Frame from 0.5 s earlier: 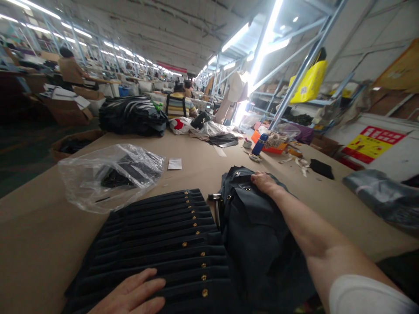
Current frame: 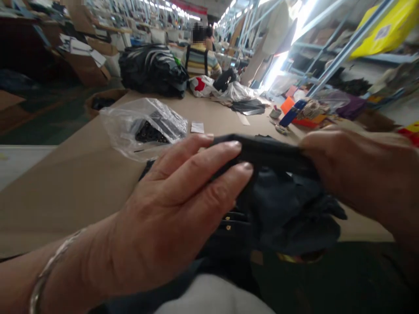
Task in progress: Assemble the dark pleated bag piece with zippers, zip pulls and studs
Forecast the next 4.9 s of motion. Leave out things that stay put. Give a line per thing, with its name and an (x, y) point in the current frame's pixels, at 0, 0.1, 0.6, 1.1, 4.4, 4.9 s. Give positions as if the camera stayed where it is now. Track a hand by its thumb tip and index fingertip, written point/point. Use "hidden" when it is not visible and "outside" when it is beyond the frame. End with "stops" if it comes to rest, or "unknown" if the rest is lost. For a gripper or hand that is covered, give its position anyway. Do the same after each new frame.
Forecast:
dark zippered fabric panel: (275, 179) (266, 215) (193, 283) (207, 265) hidden hidden
dark zippered fabric panel: hidden (287, 188) (287, 188) (287, 188) (252, 140) (216, 174)
left hand: (214, 201)/(243, 174) (226, 219)/(252, 184) (164, 238)/(152, 249) (191, 237)/(194, 237) (179, 121)/(180, 129) (188, 133)/(190, 134)
right hand: (310, 156)/(295, 148) (306, 223)/(286, 210) (234, 248)/(241, 258) (231, 233)/(236, 240) unknown

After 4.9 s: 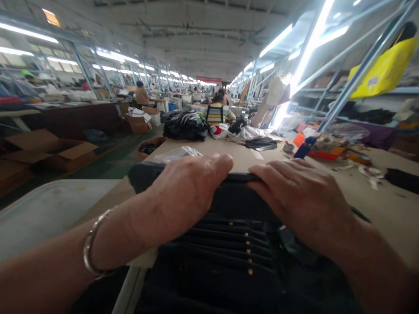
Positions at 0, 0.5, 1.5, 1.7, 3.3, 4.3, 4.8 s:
dark zippered fabric panel: (236, 196) outside (220, 296) (178, 306) hidden hidden hidden
left hand: (223, 175)/(223, 175) (216, 276)/(199, 277) (214, 266)/(226, 245) (214, 268)/(225, 246) (194, 167)/(185, 162) unknown
right hand: (248, 181)/(248, 170) (281, 313)/outside (254, 269)/(251, 266) outside unknown

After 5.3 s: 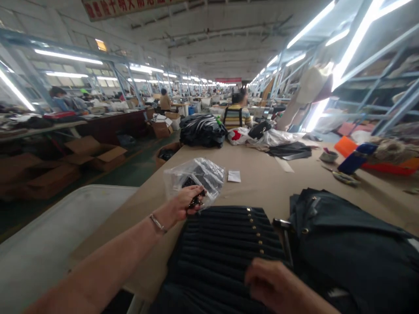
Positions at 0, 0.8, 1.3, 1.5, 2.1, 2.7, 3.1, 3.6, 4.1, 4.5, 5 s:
handful of black zip pulls: (195, 201) (229, 216) (233, 209) (231, 207) (234, 208) (232, 209) (232, 206) (234, 208) (232, 207) (231, 205) (236, 207)
left hand: (204, 187)/(203, 193) (239, 201)/(238, 206) (245, 201)/(243, 203) (244, 204)/(242, 206) (244, 208)/(242, 209) (239, 207)/(238, 210) (240, 204)/(239, 207) (242, 207)/(241, 210) (241, 209)/(239, 209) (239, 204)/(236, 206) (248, 192)/(246, 204)
right hand: (250, 289)/(246, 295) (249, 201)/(251, 203) (249, 205)/(252, 201) (249, 206)/(246, 203) (253, 211)/(247, 209) (250, 210)/(244, 212) (249, 204)/(244, 204) (252, 209)/(249, 208) (253, 211)/(244, 209) (251, 208)/(244, 203) (241, 196)/(241, 201)

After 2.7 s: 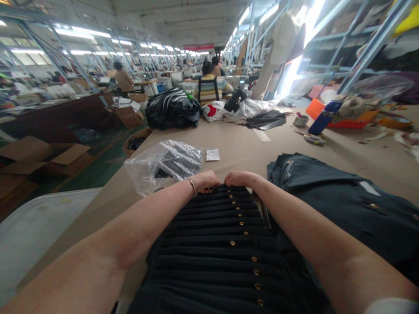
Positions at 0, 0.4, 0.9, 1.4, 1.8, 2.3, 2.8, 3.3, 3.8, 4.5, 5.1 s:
black zip pull with metal clasp: hidden hidden hidden hidden hidden (216, 178) (223, 172) (224, 179) (227, 183) (227, 186) (226, 188)
left hand: (219, 186)/(217, 188) (219, 182)/(217, 185) (221, 184)/(220, 188) (220, 187)/(218, 187) (218, 182)/(215, 185) (223, 169)/(222, 181) (216, 171)/(215, 176) (224, 181)/(223, 184) (224, 185)/(224, 187) (223, 188)/(223, 191) (219, 189)/(218, 191)
right hand: (230, 186)/(225, 189) (228, 181)/(223, 181) (231, 185)/(228, 184) (232, 186)/(224, 186) (230, 183)/(223, 180) (214, 175)/(217, 180) (224, 167)/(228, 168) (223, 181)/(226, 181) (235, 189)/(230, 190) stops

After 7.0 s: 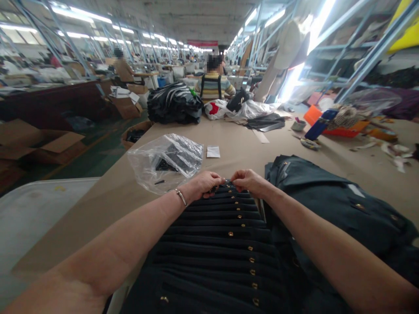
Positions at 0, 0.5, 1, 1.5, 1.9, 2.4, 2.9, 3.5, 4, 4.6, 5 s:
black zip pull with metal clasp: hidden hidden hidden hidden (222, 189) (228, 181) (231, 187) (232, 192) (230, 190) hidden hidden
left hand: (225, 182)/(223, 185) (224, 189)/(222, 192) (223, 190)/(222, 194) (227, 175)/(226, 183) (231, 181)/(229, 187) (231, 180)/(227, 189) (231, 189)/(227, 193) (228, 194)/(224, 196) (226, 196)/(224, 198) (229, 179)/(225, 189) (235, 179)/(230, 191)
right hand: (234, 184)/(232, 183) (234, 190)/(229, 190) (236, 191)/(232, 192) (221, 182)/(218, 183) (219, 187)/(219, 188) (228, 182)/(225, 178) (229, 191)/(233, 197) (238, 196)/(234, 196) (238, 196)/(235, 198) (223, 190)/(222, 189) (222, 190)/(222, 189)

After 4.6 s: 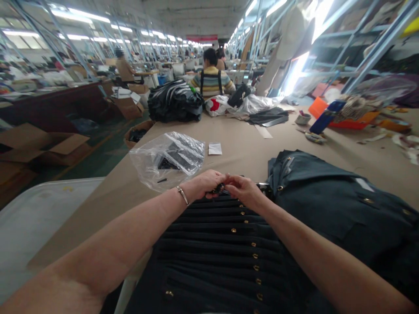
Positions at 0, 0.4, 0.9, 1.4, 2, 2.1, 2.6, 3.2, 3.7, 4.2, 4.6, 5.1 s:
handful of black zip pulls: (217, 188) (219, 192) (219, 195) (222, 195) (221, 195) (218, 194) (220, 194) (223, 200) (226, 201) (223, 201) (222, 201) (221, 206)
black zip pull with metal clasp: hidden (226, 186) (238, 192) (239, 194) (236, 196) (236, 196) hidden hidden hidden hidden hidden hidden
black zip pull with metal clasp: hidden hidden hidden hidden hidden hidden (225, 191) (240, 198) (241, 201) (239, 201) hidden hidden
left hand: (230, 175)/(227, 186) (236, 175)/(232, 187) (233, 192)/(229, 194) (236, 195)/(232, 197) (230, 196)/(228, 198) (230, 194)/(226, 196) (236, 178)/(235, 189) (236, 200)/(232, 203) (238, 202)/(235, 205) (232, 202)/(230, 205) (238, 179)/(237, 195) (236, 178)/(235, 191)
right hand: (225, 187)/(223, 186) (224, 187)/(224, 186) (239, 193)/(241, 194) (244, 198)/(240, 198) (245, 199)/(241, 200) (245, 197)/(241, 198) (223, 196)/(221, 189) (242, 200)/(241, 202) (248, 204)/(241, 204) (247, 204)/(242, 206) (228, 198)/(228, 196) (225, 197)/(227, 194)

